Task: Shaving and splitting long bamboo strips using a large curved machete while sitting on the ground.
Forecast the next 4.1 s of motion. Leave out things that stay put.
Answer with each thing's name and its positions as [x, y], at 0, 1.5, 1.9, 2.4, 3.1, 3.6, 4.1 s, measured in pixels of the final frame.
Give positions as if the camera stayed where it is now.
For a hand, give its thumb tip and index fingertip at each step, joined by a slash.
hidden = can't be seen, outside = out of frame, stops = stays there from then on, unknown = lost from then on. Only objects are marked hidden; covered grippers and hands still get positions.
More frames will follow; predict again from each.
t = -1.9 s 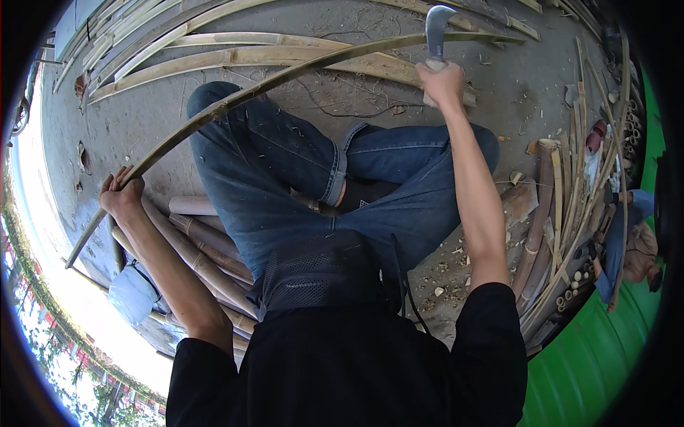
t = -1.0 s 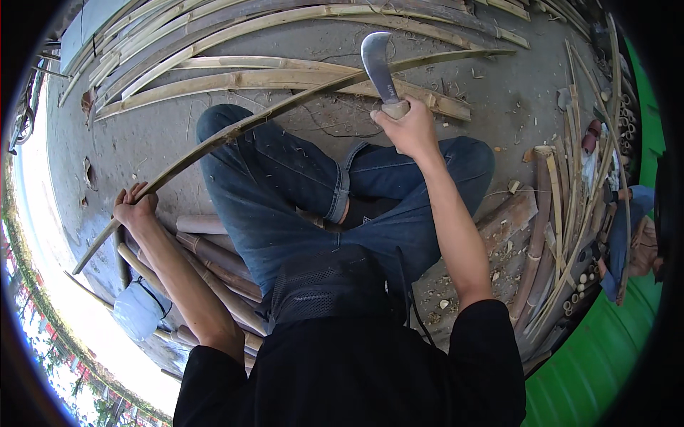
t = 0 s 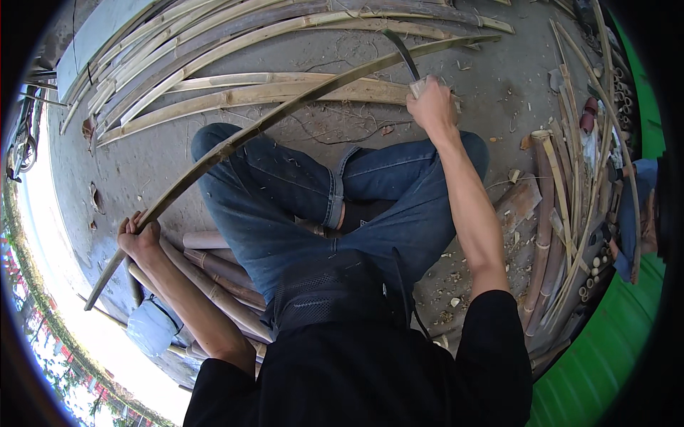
long split bamboo strip: [267, 121] [279, 116] [281, 116] [258, 148] stops
curved machete with wooden handle: [411, 66] [457, 69] [467, 60] [471, 49] [406, 98] [402, 88] [404, 83]
left hand: [124, 220]/[126, 237] [126, 212]/[127, 228] [121, 220]/[122, 237] [103, 260]/[107, 277] [110, 250]/[114, 266] [113, 249]/[117, 266] [120, 248]/[122, 264]
right hand: [405, 101]/[422, 88] [444, 91]/[456, 80] [456, 78]/[468, 70] [466, 78]/[477, 73] [400, 113]/[403, 108] [399, 93]/[398, 102] [395, 94]/[399, 100]

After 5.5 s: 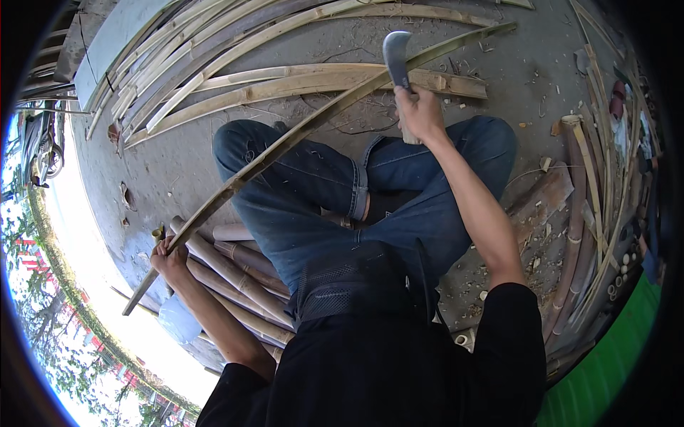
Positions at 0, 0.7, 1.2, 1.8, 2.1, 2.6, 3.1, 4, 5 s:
long split bamboo strip: [286, 142] [286, 136] [288, 149] [290, 139] [290, 137] [298, 120] [313, 106] [303, 130] [281, 153]
curved machete with wooden handle: [401, 81] [418, 83] [411, 86] [391, 100] [403, 96] [372, 109] [369, 98] [403, 82] [353, 126]
left hand: [156, 242]/[156, 254] [147, 243]/[147, 255] [154, 246]/[154, 258] [159, 230]/[158, 241] [156, 227]/[155, 237] [167, 209]/[167, 221] [186, 179]/[186, 192] [179, 198]/[191, 216] [202, 192]/[211, 206]
right hand: [408, 82]/[405, 92] [416, 88]/[413, 97] [407, 89]/[406, 97] [403, 98]/[400, 110] [404, 100]/[399, 116] [387, 109]/[385, 123] [367, 112]/[368, 130] [433, 120]/[445, 100] [378, 143]/[385, 127]

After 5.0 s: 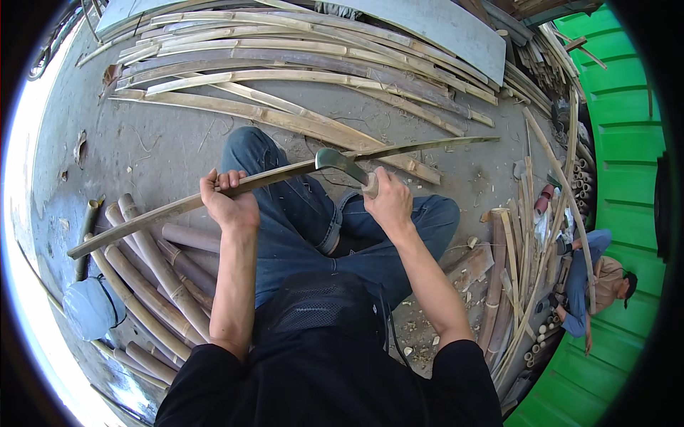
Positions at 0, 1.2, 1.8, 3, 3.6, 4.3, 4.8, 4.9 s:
long split bamboo strip: [305, 167] [352, 144] [362, 130] [365, 160] [370, 147] [366, 146] [367, 150] [363, 158]
curved machete with wooden handle: [353, 171] [441, 133] [370, 140] [434, 136] [397, 146] [373, 153] [410, 155] [383, 168]
left hand: [212, 169]/[216, 186] [236, 163]/[254, 188] [207, 156]/[235, 176] [243, 184]/[259, 214] [266, 181]/[268, 190] [270, 192]/[272, 196] [273, 205]/[271, 205] [280, 211]/[276, 209]
right hand: [366, 189]/[377, 179] [430, 170]/[442, 161] [377, 170]/[393, 155] [414, 167]/[427, 155] [405, 177]/[412, 157] [402, 192]/[408, 170] [413, 186]/[425, 170] [398, 193]/[409, 174]

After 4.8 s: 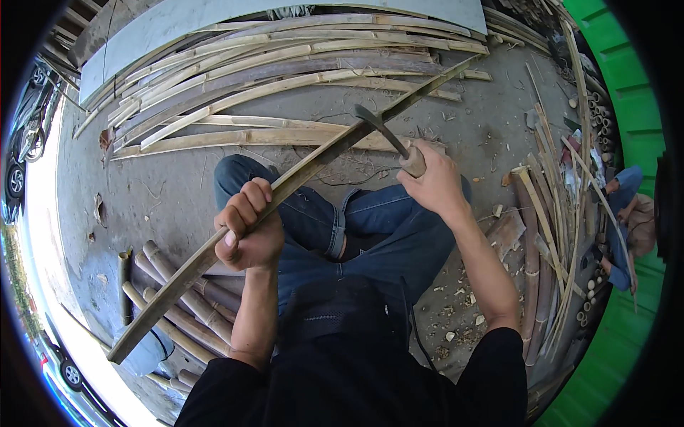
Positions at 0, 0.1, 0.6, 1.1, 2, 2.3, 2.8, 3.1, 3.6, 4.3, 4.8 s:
long split bamboo strip: [321, 157] [316, 167] [316, 169] [318, 188] [319, 171] [321, 189] [333, 160] [297, 148] [249, 166] [253, 173] [242, 188]
curved machete with wooden handle: [392, 140] [366, 162] [386, 146] [466, 106] [371, 158] [417, 126] [386, 117] [391, 103] [460, 117] [365, 104] [294, 158]
left hand: [232, 239]/[242, 235] [240, 243]/[247, 238] [264, 242]/[269, 237] [246, 269]/[253, 260] [241, 288]/[248, 268] [253, 283]/[257, 266] [221, 274]/[232, 259] [118, 292]/[143, 281] [75, 348]/[90, 343] [98, 369]/[106, 353] [101, 361]/[113, 346]
right hand: [403, 173]/[414, 151] [388, 184]/[397, 160] [401, 171]/[410, 155] [469, 136]/[476, 127] [400, 167]/[417, 164] [408, 151]/[428, 157] [400, 132]/[419, 139] [397, 118]/[414, 120] [461, 122]/[464, 134] [367, 123]/[388, 110] [312, 183]/[330, 158]

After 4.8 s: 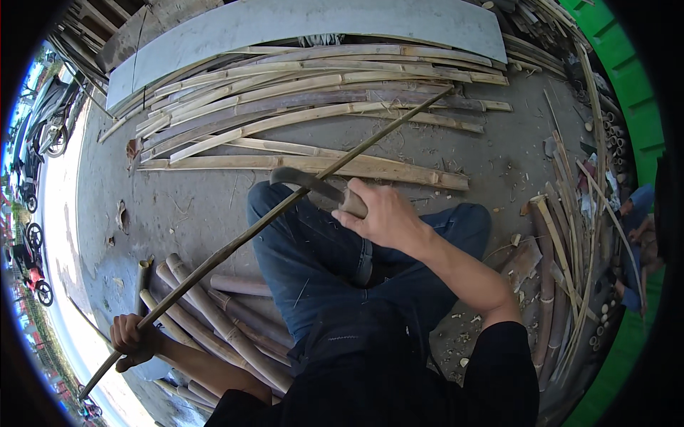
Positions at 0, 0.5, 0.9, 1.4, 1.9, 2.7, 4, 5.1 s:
long split bamboo strip: [273, 215] [247, 203] [277, 188] [315, 193] [318, 181] [311, 195] [310, 205] [324, 213]
curved machete with wooden handle: [326, 190] [432, 155] [453, 161] [482, 188] [456, 158] [460, 162] [375, 197] [423, 190]
left hand: [117, 366]/[130, 353] [97, 336]/[101, 320] [107, 323]/[118, 324] [156, 257]/[179, 247] [139, 256]/[167, 249] [137, 271]/[166, 264] [151, 283]/[180, 274] [211, 263]/[254, 250]
right hand: [343, 215]/[359, 191] [423, 177]/[424, 169] [443, 187]/[444, 174] [471, 199]/[471, 198] [456, 160]/[457, 164] [453, 164]/[454, 169] [382, 200]/[389, 200] [418, 200]/[419, 206]

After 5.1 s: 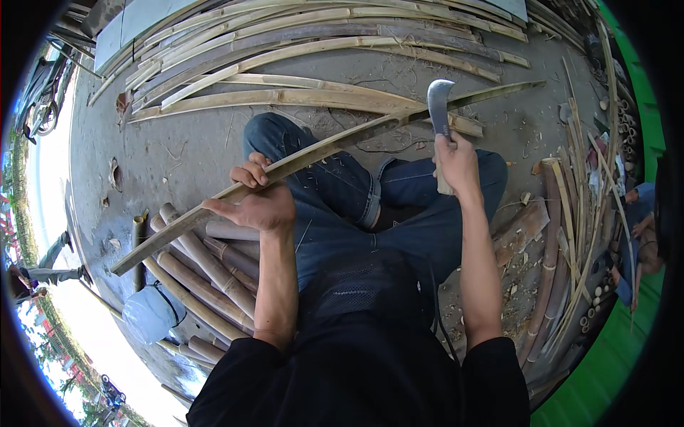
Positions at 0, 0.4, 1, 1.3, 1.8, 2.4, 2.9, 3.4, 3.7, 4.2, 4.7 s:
long split bamboo strip: [333, 143] [350, 143] [351, 152] [360, 146] [371, 141] [380, 134] [358, 144] [332, 89] [412, 115] [439, 129] [428, 124]
curved machete with wooden handle: [441, 128] [429, 137] [377, 163] [433, 138] [399, 146] [459, 125] [439, 137] [497, 108] [445, 125] [444, 116] [424, 110]
left hand: [202, 205]/[252, 187] [207, 192]/[247, 192] [228, 184]/[261, 190] [235, 179]/[272, 176] [257, 174]/[259, 142] [226, 169]/[255, 182] [229, 168]/[260, 186] [128, 157]/[182, 141] [226, 150]/[285, 149] [281, 143]/[324, 163] [259, 156]/[300, 176]
right hand: [436, 139]/[436, 146] [427, 145]/[430, 149] [400, 164]/[402, 166] [429, 150]/[431, 158] [414, 153]/[414, 158] [452, 134]/[452, 139] [439, 141]/[438, 147] [479, 128]/[488, 119] [436, 167]/[456, 151] [451, 151]/[454, 146] [437, 150]/[440, 146]

